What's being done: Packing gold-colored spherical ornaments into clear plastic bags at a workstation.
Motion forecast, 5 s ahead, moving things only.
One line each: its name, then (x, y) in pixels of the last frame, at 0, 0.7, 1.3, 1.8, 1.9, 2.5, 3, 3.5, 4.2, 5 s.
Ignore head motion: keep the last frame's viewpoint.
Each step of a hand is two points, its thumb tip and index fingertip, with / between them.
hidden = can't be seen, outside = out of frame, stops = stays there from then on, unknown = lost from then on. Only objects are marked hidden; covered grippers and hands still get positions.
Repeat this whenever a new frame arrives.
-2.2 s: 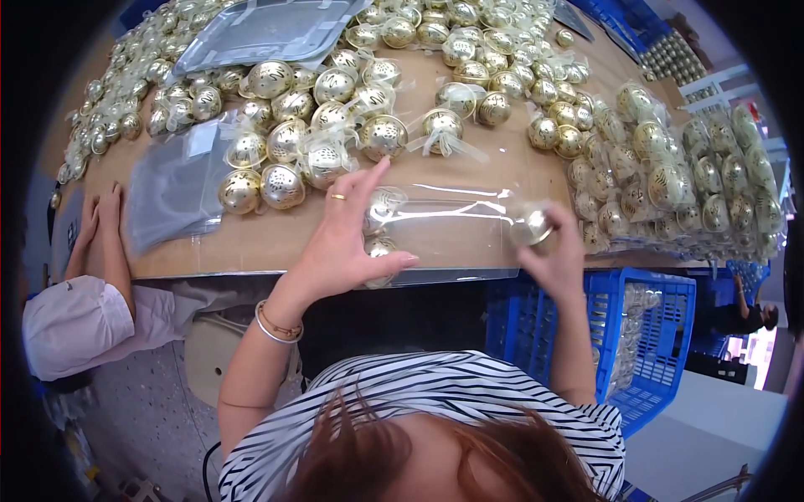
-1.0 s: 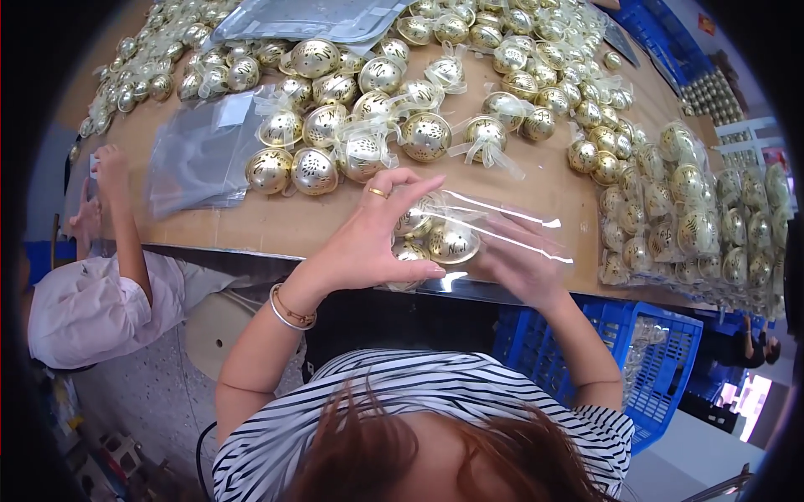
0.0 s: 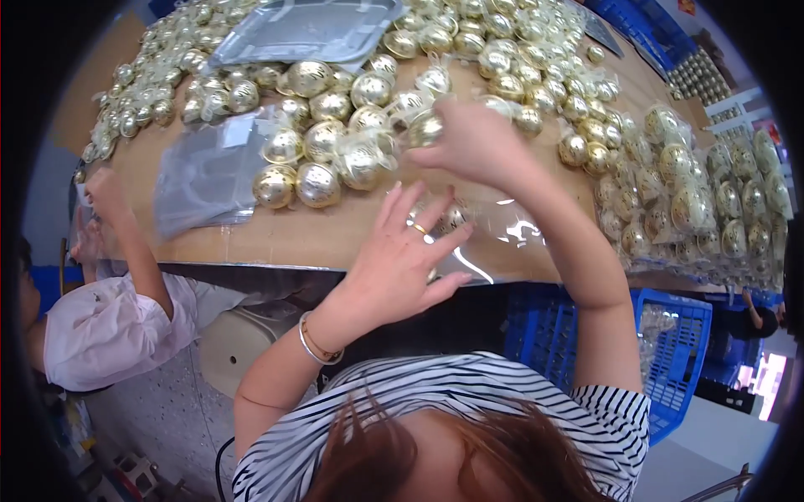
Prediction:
gold ball ornament: (446, 222) hidden hidden (444, 215) (445, 218) (454, 211) (458, 212) (462, 213) (459, 210) hidden
gold ball ornament: (426, 131) (545, 219) (548, 226) (540, 230) (527, 251) (464, 263) (470, 258) (474, 261) (474, 261) hidden
gold ball ornament: (369, 124) (369, 124) (369, 124) (369, 124) (369, 124) (369, 124) (369, 117) (552, 147) (493, 213) (497, 205)
gold ball ornament: (407, 107) (407, 107) (407, 107) (407, 107) (407, 107) (407, 107) (407, 107) (407, 107) (407, 107) (584, 152)
right hand: (419, 152)/(441, 119) (534, 245)/(539, 194) (542, 241)/(550, 203) (527, 247)/(518, 215) (528, 272)/(512, 238) (514, 231)/(512, 223) (384, 129)/(360, 111) (541, 169)/(547, 124) (491, 227)/(508, 204) (561, 169)/(585, 130)

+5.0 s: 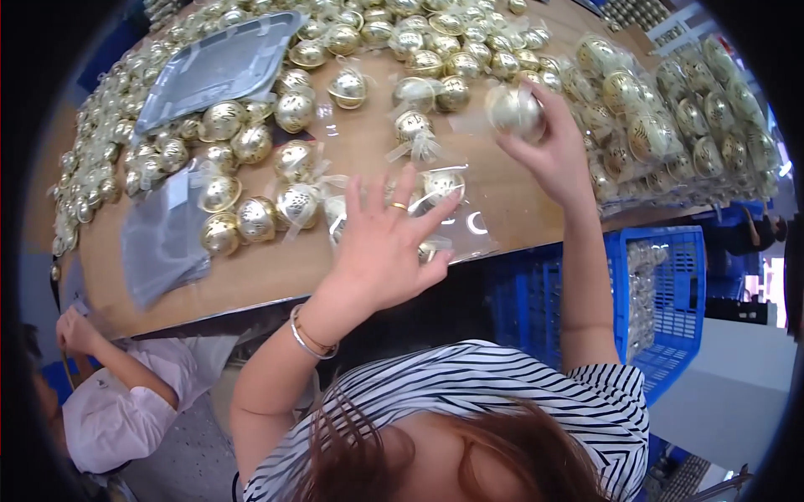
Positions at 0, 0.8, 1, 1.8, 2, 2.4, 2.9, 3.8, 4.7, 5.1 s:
clear plastic bag: (408, 220) (414, 221) (413, 216) (363, 225) (359, 183) (400, 207) (395, 233) (384, 228) (388, 238) (393, 231)
gold ball ornament: (514, 110) (459, 238) (475, 221) hidden hidden hidden hidden hidden hidden hidden
left hand: (444, 252)/(454, 196) (446, 265)/(446, 188) (454, 251)/(464, 197) (344, 199)/(324, 135) (323, 189)/(307, 125) (372, 222)/(334, 150) (353, 232)/(371, 186) (357, 202)/(370, 177) (359, 208)/(370, 181) (370, 218)/(375, 179)
right hand: (502, 134)/(519, 87) (494, 260)/(492, 233) (481, 239)/(482, 235) (441, 211)/(423, 173) (537, 199)/(550, 165) (457, 231)/(473, 160) (458, 202)/(428, 177) (406, 196)/(415, 182) (402, 189)/(423, 192) (429, 208)/(425, 186)

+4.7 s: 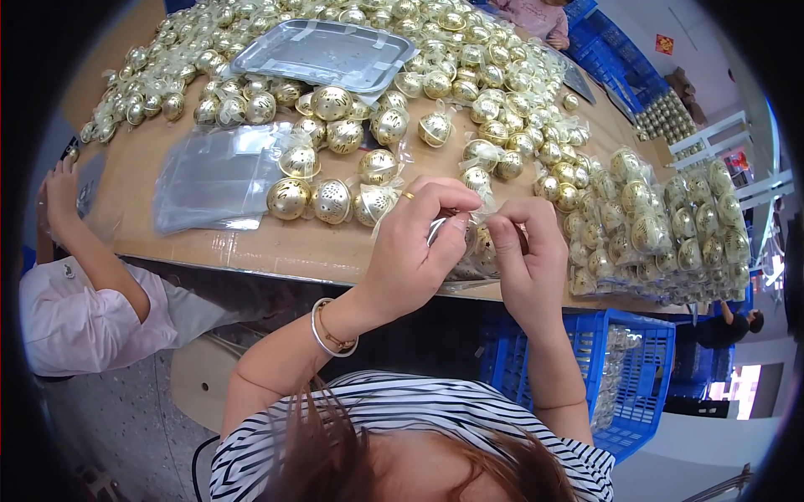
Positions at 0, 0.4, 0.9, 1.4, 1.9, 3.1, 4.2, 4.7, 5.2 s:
clear plastic bag: (467, 248) (474, 244) (472, 238) (467, 240) (481, 251) (644, 184) hidden hidden hidden
left hand: (458, 218)/(472, 203) (465, 228)/(478, 202) (470, 213)/(468, 196) (450, 215)/(472, 199) (480, 255)/(480, 206) (627, 144)/(583, 151) (269, 208)/(279, 192) (145, 226)/(161, 215) (154, 226)/(166, 224)
right hand: (491, 217)/(499, 225) (500, 238)/(504, 221) (495, 231)/(494, 215) (498, 239)/(492, 221) (524, 245)/(511, 226) (621, 206)/(664, 181) (278, 156)/(283, 115) (218, 173)/(224, 169) (213, 206)/(226, 208)

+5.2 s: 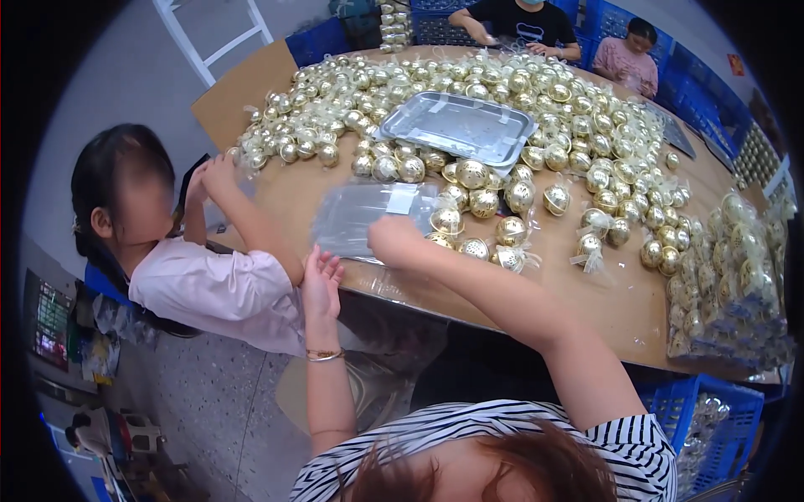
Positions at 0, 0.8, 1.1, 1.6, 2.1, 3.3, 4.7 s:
clear plastic bag: (374, 223) (562, 263) (606, 288) (590, 311) (599, 296) (640, 270) (609, 256)
left hand: (313, 247)/(322, 249) (479, 270)/(496, 228) (531, 270)/(494, 205) (544, 319)/(518, 290) (574, 328)/(582, 290) (572, 218)/(566, 177) (574, 251)/(573, 222)
right hand: (369, 243)/(379, 247) (577, 282)/(598, 262) (628, 314)/(620, 312) (619, 330)/(615, 342) (578, 302)/(604, 266) (639, 264)/(659, 252) (614, 274)/(627, 247)

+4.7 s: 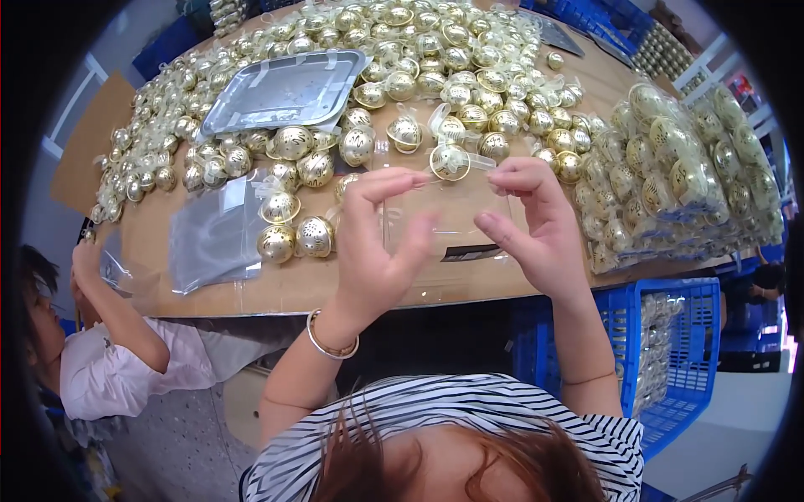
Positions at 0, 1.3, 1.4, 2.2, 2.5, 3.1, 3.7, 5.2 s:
clear plastic bag: (446, 220) (451, 234) (455, 234) (457, 230) (461, 227) (461, 223) (456, 245) (476, 276)
gold ball ornament: (354, 229) (354, 229) (354, 229) (354, 229) (354, 229) (354, 229) hidden (435, 266)
left hand: (418, 205)/(403, 170) (420, 210)/(418, 197) (440, 235)/(437, 216) (447, 223)/(447, 188) (454, 203)/(455, 179) (466, 245)/(447, 194) (435, 206)/(433, 194) (406, 339)/(417, 234)
right hand: (484, 217)/(494, 179) (477, 206)/(474, 176) (478, 211)/(474, 194) (477, 217)/(469, 183) (480, 207)/(477, 183) (466, 254)/(474, 207) (474, 226)/(467, 212) (440, 307)/(439, 284)

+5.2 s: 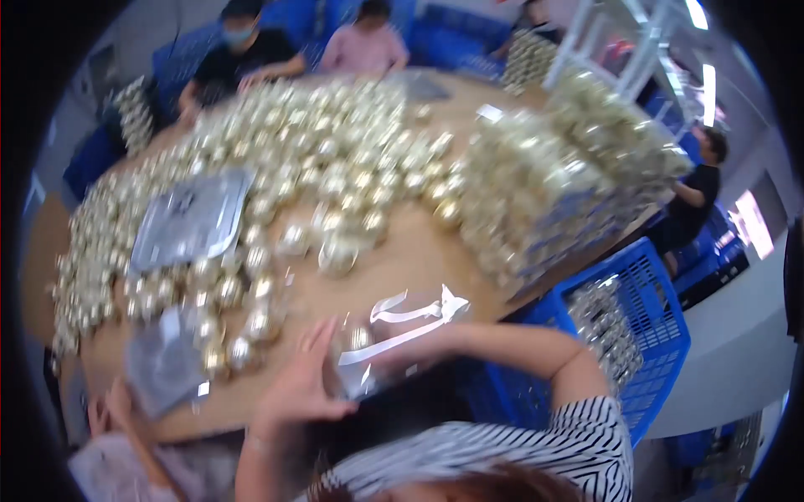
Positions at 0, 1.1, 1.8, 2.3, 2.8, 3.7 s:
clear plastic bag: (396, 339) (381, 332) (381, 339) (366, 338) stops
gold ball ornament: (357, 341) (336, 332) (338, 335) (319, 332) (320, 333) (313, 329)
gold ball ornament: hidden (447, 261) (348, 370) (334, 363) (337, 365) (328, 360)
gold ball ornament: (443, 216) (443, 216) (443, 216) (427, 213) (411, 210) (343, 317)
left hand: (352, 412)/(331, 318) (341, 341)/(319, 294) (342, 341)/(323, 292) (351, 370)/(307, 296) (349, 367)/(310, 299) (344, 370)/(345, 327)
right hand: (371, 376)/(369, 356) (437, 279)/(447, 238) (364, 383)/(340, 328) (370, 209)/(369, 194) (398, 232)/(412, 186) (362, 341)/(349, 301)

